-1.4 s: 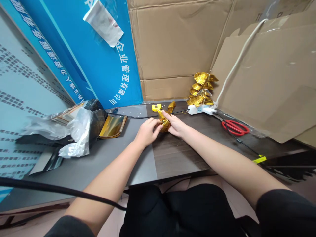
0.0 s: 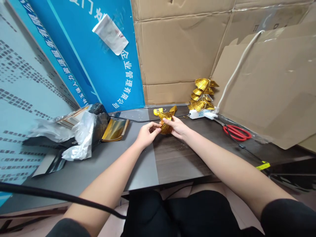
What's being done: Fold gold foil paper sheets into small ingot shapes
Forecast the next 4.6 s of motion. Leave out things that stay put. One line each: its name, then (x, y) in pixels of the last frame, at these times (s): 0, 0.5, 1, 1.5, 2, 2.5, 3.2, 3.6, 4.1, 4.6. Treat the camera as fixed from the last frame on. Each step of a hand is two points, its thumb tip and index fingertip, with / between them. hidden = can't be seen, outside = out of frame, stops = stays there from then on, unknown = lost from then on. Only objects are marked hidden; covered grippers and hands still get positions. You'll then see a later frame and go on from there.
pleated gold foil bundle: (166, 123) (166, 125) (165, 125) (165, 125) (165, 126) (167, 136) (162, 132) stops
left hand: (164, 129)/(160, 128) (162, 128)/(160, 130) (159, 130)/(161, 130) (160, 130)/(162, 130) (158, 128)/(159, 130) (164, 140)/(165, 125) (159, 136)/(159, 132) stops
right hand: (162, 120)/(163, 117) (162, 121)/(162, 119) (160, 123)/(161, 119) (160, 123)/(162, 118) (159, 128)/(159, 122) (164, 143)/(162, 137) (162, 137)/(162, 133) stops

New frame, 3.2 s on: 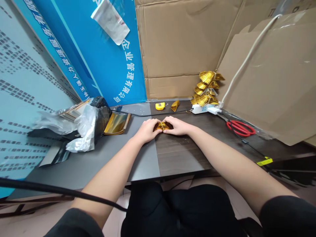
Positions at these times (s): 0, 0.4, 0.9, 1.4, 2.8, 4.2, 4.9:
pleated gold foil bundle: (163, 126) (163, 126) (163, 126) (163, 127) (164, 115) (161, 117) (164, 116)
left hand: (160, 130)/(160, 126) (161, 129)/(160, 122) (162, 129)/(160, 118) (162, 130)/(159, 128) (159, 119)/(155, 114) (157, 118)/(156, 119) (155, 117)/(151, 111)
right hand: (163, 131)/(164, 127) (163, 131)/(164, 128) (163, 130)/(165, 129) (164, 131)/(164, 129) (164, 117)/(161, 115) (160, 118)/(157, 114) (165, 112)/(159, 115)

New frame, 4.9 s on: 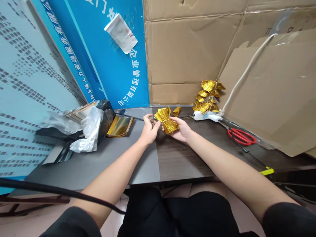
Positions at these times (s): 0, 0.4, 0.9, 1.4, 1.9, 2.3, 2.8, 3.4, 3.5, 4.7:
pleated gold foil bundle: (166, 121) (163, 128) (164, 131) (163, 130) (163, 130) (163, 131) (164, 130) (163, 130) (164, 129) (183, 121)
gold foil sheet with white back: (120, 126) (120, 126) (120, 126) (120, 126) (120, 126) (120, 126) (120, 126) (120, 126) (120, 126) (127, 121)
left hand: (158, 121)/(154, 116) (158, 121)/(156, 115) (164, 133)/(158, 122) (163, 134)/(158, 122) (163, 134)/(159, 124) (162, 134)/(159, 125) (162, 133)/(160, 131) (161, 133)/(158, 131) (161, 133)/(159, 131) (128, 124)/(124, 117)
right hand: (168, 117)/(162, 120) (162, 134)/(158, 120) (161, 140)/(161, 122) (159, 137)/(163, 120) (162, 135)/(162, 124) (161, 136)/(161, 126) (162, 135)/(162, 127) (163, 136)/(166, 133) (161, 136)/(164, 131) (181, 124)/(180, 116)

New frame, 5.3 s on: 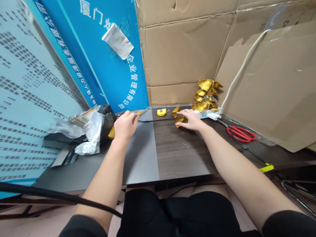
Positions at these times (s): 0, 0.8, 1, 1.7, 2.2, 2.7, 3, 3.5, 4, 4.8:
gold foil sheet with white back: (138, 114) (155, 129) (156, 131) (160, 143) (154, 137) (152, 136) stops
left hand: (137, 116)/(137, 117) (150, 121)/(145, 119) (150, 125)/(146, 121) (153, 150)/(152, 152) (152, 143)/(153, 142) (151, 150)/(154, 147) (152, 154)/(156, 150) (152, 154)/(155, 150) (152, 155)/(155, 151) (152, 153)/(155, 144)
right hand: (176, 124)/(175, 115) (163, 123)/(166, 120) (161, 124)/(166, 126) (158, 137)/(156, 134) (157, 141)/(159, 144) (157, 140)/(154, 140) stops

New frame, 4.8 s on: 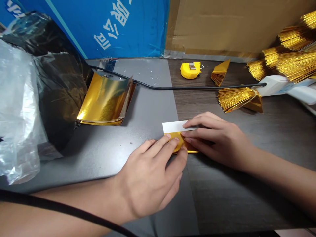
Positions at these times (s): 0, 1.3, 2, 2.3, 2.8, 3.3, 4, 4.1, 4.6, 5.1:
gold foil sheet with white back: (179, 136) (193, 153) (190, 154) (190, 154) (190, 154) (190, 156) (190, 155) (191, 155) (186, 149) (187, 152)
left hand: (181, 173)/(185, 150) (184, 187)/(194, 174) (174, 175)/(192, 171) (176, 177)/(194, 176) (177, 176)/(191, 176) (176, 176)/(193, 175) (176, 177)/(189, 176) (176, 178)/(191, 177) (176, 179)/(190, 176) (178, 180)/(185, 173)
right hand: (188, 138)/(183, 138) (197, 160)/(189, 159) (195, 160)/(186, 157) (196, 159)/(186, 156) (196, 159)/(186, 155) (197, 160)/(186, 156) (196, 158)/(187, 154) (197, 157)/(186, 153) (193, 172)/(178, 144) (195, 169)/(182, 138)

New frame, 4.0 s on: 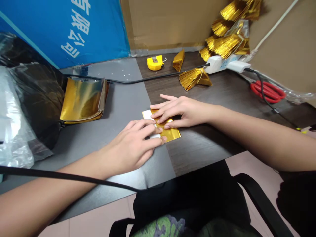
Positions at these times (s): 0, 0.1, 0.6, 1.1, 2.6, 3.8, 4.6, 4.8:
gold foil sheet with white back: (161, 126) (161, 126) (158, 123) (158, 125) (159, 125) (161, 136) stops
left hand: (153, 145)/(164, 143) (153, 145)/(165, 142) (153, 146)/(165, 142) (154, 145)/(160, 141) (156, 145)/(163, 140) (156, 143)/(149, 135) (155, 141)/(151, 141) (154, 144)/(153, 145)
right hand: (165, 127)/(159, 127) (165, 126)/(158, 126) (165, 138)/(152, 122) (167, 136)/(153, 116) (166, 124)/(158, 106) (178, 163)/(161, 144) (171, 147)/(167, 134) (173, 146)/(175, 144)

